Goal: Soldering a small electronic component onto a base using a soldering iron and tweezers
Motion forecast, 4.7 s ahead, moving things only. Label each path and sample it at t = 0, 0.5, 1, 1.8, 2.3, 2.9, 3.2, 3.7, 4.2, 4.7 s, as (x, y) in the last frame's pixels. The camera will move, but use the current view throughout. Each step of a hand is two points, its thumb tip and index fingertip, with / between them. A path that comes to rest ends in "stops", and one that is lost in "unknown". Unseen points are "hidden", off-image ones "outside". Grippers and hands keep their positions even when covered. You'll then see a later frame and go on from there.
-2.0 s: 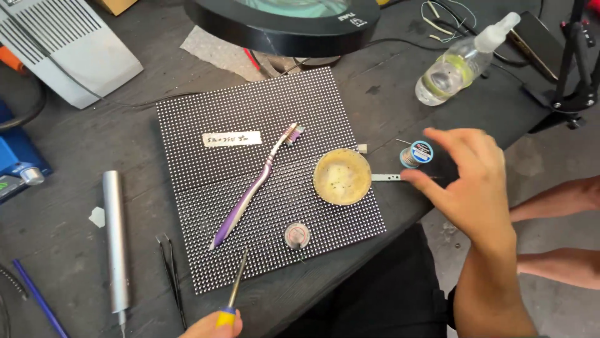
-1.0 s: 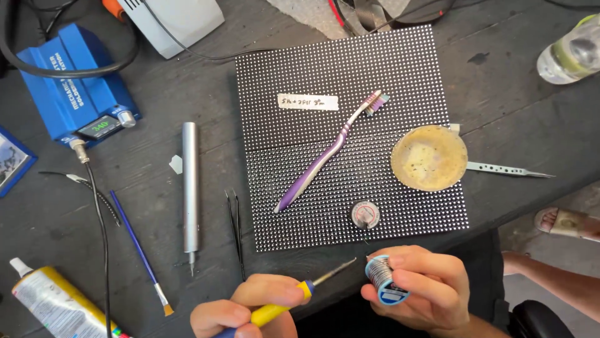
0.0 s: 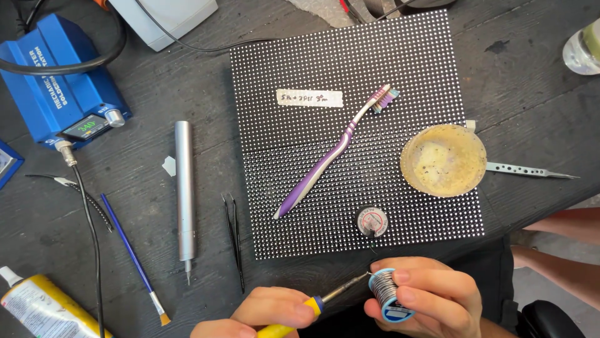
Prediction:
yellow and blue soldering iron: (279, 328) (280, 327) (281, 326) (282, 327) (312, 311) outside outside (299, 323) (311, 314) (319, 307)
blue spool of solder wire: (391, 295) (390, 295) (391, 295) (394, 296) (568, 207) (547, 119) stops
silver perforated tweezers: (530, 172) (530, 172) (530, 172) (530, 172) (530, 172) (532, 177) (517, 207) (483, 276) (444, 260) (439, 259)
left hand: outside/(247, 334) outside/(246, 335) outside/(249, 330) outside/(248, 330) outside/(307, 318) outside outside outside/(310, 327) unknown
right hand: (369, 300)/(403, 291) (367, 301)/(402, 292) (368, 300)/(403, 291) (374, 302)/(406, 293) (567, 220)/(585, 193) (540, 193)/(546, 171) unknown

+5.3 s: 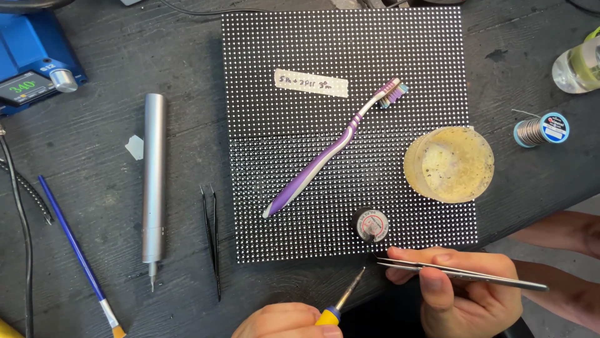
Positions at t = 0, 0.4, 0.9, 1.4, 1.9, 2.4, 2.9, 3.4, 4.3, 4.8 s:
yellow and blue soldering iron: (326, 320) (328, 319) (328, 320) (329, 322) (331, 323) (339, 314) (343, 309) stops
left hand: (329, 337)/(337, 331) outside/(336, 326) outside/(337, 328) (332, 337)/(337, 331) outside/(342, 336) outside/(356, 330) (343, 332)/(350, 327) (341, 332)/(350, 323) stops
right hand: (433, 269)/(444, 261) (432, 259)/(444, 260) (429, 259)/(439, 257) (429, 263)/(439, 260) (430, 260)/(441, 264) (434, 262)/(441, 263) (433, 260)/(441, 257) (433, 261)/(438, 257) (428, 256)/(413, 267) (431, 261)/(433, 262)

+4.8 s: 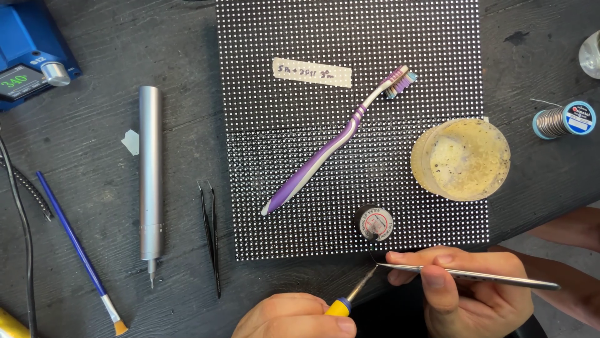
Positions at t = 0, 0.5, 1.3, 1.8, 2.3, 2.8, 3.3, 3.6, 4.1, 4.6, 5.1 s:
yellow and blue soldering iron: (337, 312) (336, 312) (328, 321) (315, 336) (308, 302) (332, 318) (334, 329) (330, 326) (327, 321) outside (317, 337)
silver perforated tweezers: (469, 275) (468, 276) (467, 279) (461, 286) (472, 298) (487, 320) (488, 326) (485, 324) (481, 325) (482, 317) (458, 276)
left hand: outside/(344, 326) outside/(344, 327) outside/(335, 337) outside (354, 317)/(346, 309) (387, 328)/(368, 321) (380, 336)/(369, 337) (379, 331)/outside (371, 325)/(361, 334) outside outside
right hand: (436, 263)/(438, 263) (436, 267)/(445, 263) (435, 264)/(439, 266) (423, 273)/(436, 268) (432, 278)/(442, 290) (445, 301)/(437, 303) (446, 311)/(452, 311) (443, 307)/(450, 309) (441, 308)/(440, 313) (442, 303)/(433, 297) (422, 266)/(403, 250)

